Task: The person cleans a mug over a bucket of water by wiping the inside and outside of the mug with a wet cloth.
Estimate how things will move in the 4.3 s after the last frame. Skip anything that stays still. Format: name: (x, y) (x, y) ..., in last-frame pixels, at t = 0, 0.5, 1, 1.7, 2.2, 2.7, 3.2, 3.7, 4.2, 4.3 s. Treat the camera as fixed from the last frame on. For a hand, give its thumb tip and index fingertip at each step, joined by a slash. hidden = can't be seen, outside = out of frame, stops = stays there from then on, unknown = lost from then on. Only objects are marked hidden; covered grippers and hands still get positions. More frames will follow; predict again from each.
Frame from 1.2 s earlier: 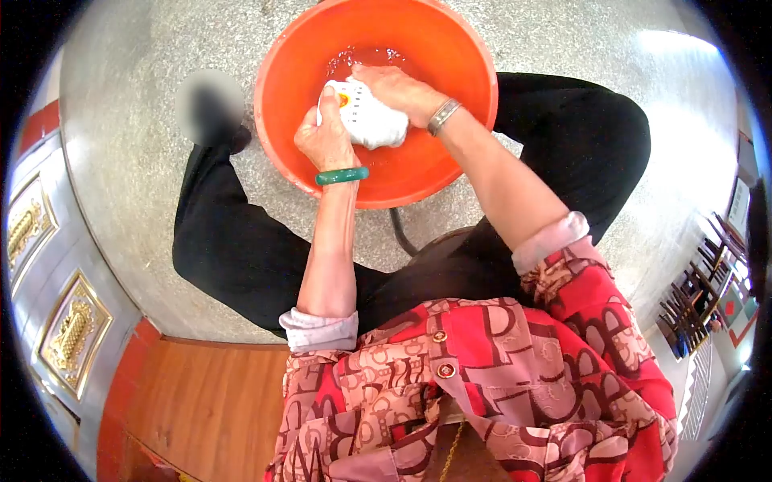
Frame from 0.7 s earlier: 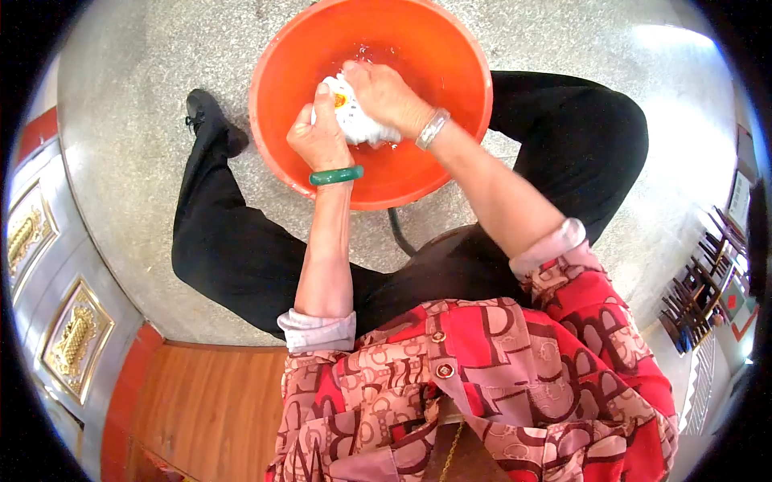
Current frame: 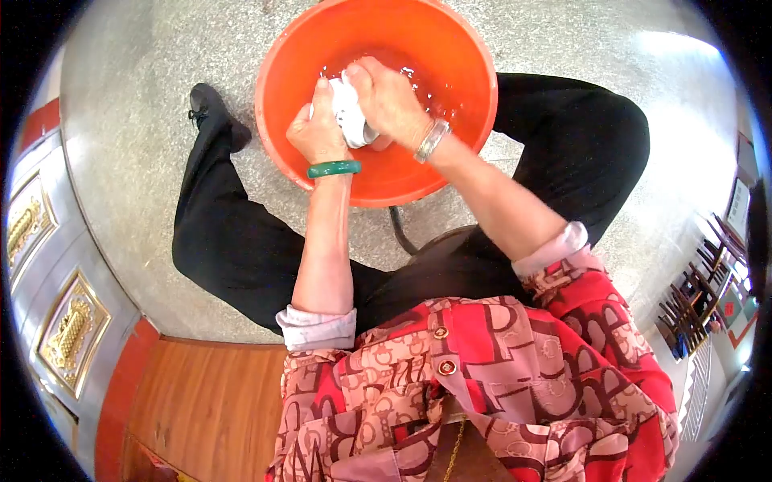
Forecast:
white ceramic mug: (346, 111) (345, 108) (348, 107) (341, 108) (341, 106) (340, 105) (349, 111) (341, 106) (335, 104) (331, 102)
wet white cloth: (375, 136) (387, 125) (393, 118) (377, 106) (371, 90) (363, 100) (373, 88) (399, 93) (364, 69) (344, 80)
left hand: (322, 81)/(336, 91) (321, 82)/(338, 95) (309, 84)/(322, 84) (303, 86)/(315, 83) (306, 83)/(318, 85) (316, 81)/(328, 91) (319, 83)/(330, 90) (298, 89)/(320, 78) (293, 100)/(319, 80) (296, 96)/(324, 76)
right hand: (347, 79)/(350, 76) (351, 74)/(345, 96) (363, 56)/(348, 76) (354, 87)/(350, 76) (369, 91)/(366, 75) (358, 104)/(360, 98) (363, 96)/(362, 91) (386, 62)/(389, 61) (360, 65)/(360, 63) (346, 98)/(340, 92)

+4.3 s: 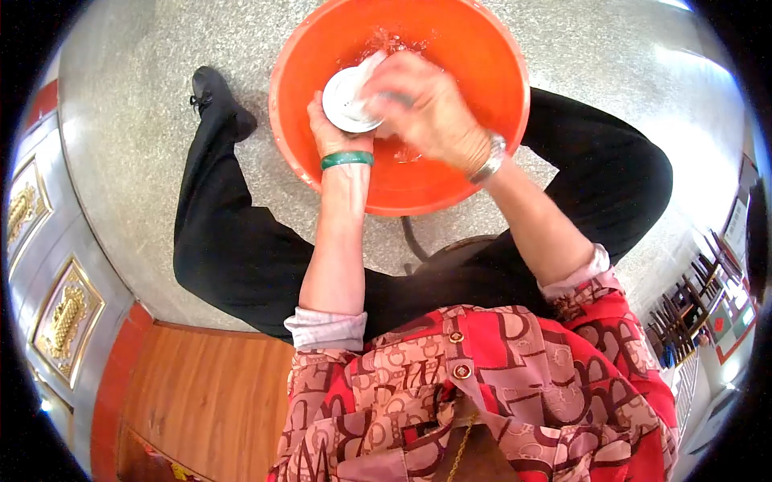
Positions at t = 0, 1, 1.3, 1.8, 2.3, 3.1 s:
white ceramic mug: (352, 100) (368, 115) (376, 108) (368, 123) (368, 121) (375, 116)
wet white cloth: (376, 82) (377, 112) (405, 111) (378, 125) (378, 119) (408, 138)
left hand: (314, 90)/(346, 71) (340, 92)/(363, 75) (344, 86)/(373, 73) (345, 93)/(357, 84) (348, 88)/(365, 82) (344, 94)/(350, 89)
right hand: (377, 102)/(371, 95) (366, 96)/(369, 90) (378, 83)/(379, 73) (380, 123)/(378, 112) (376, 121)/(369, 110) (387, 76)/(388, 68)

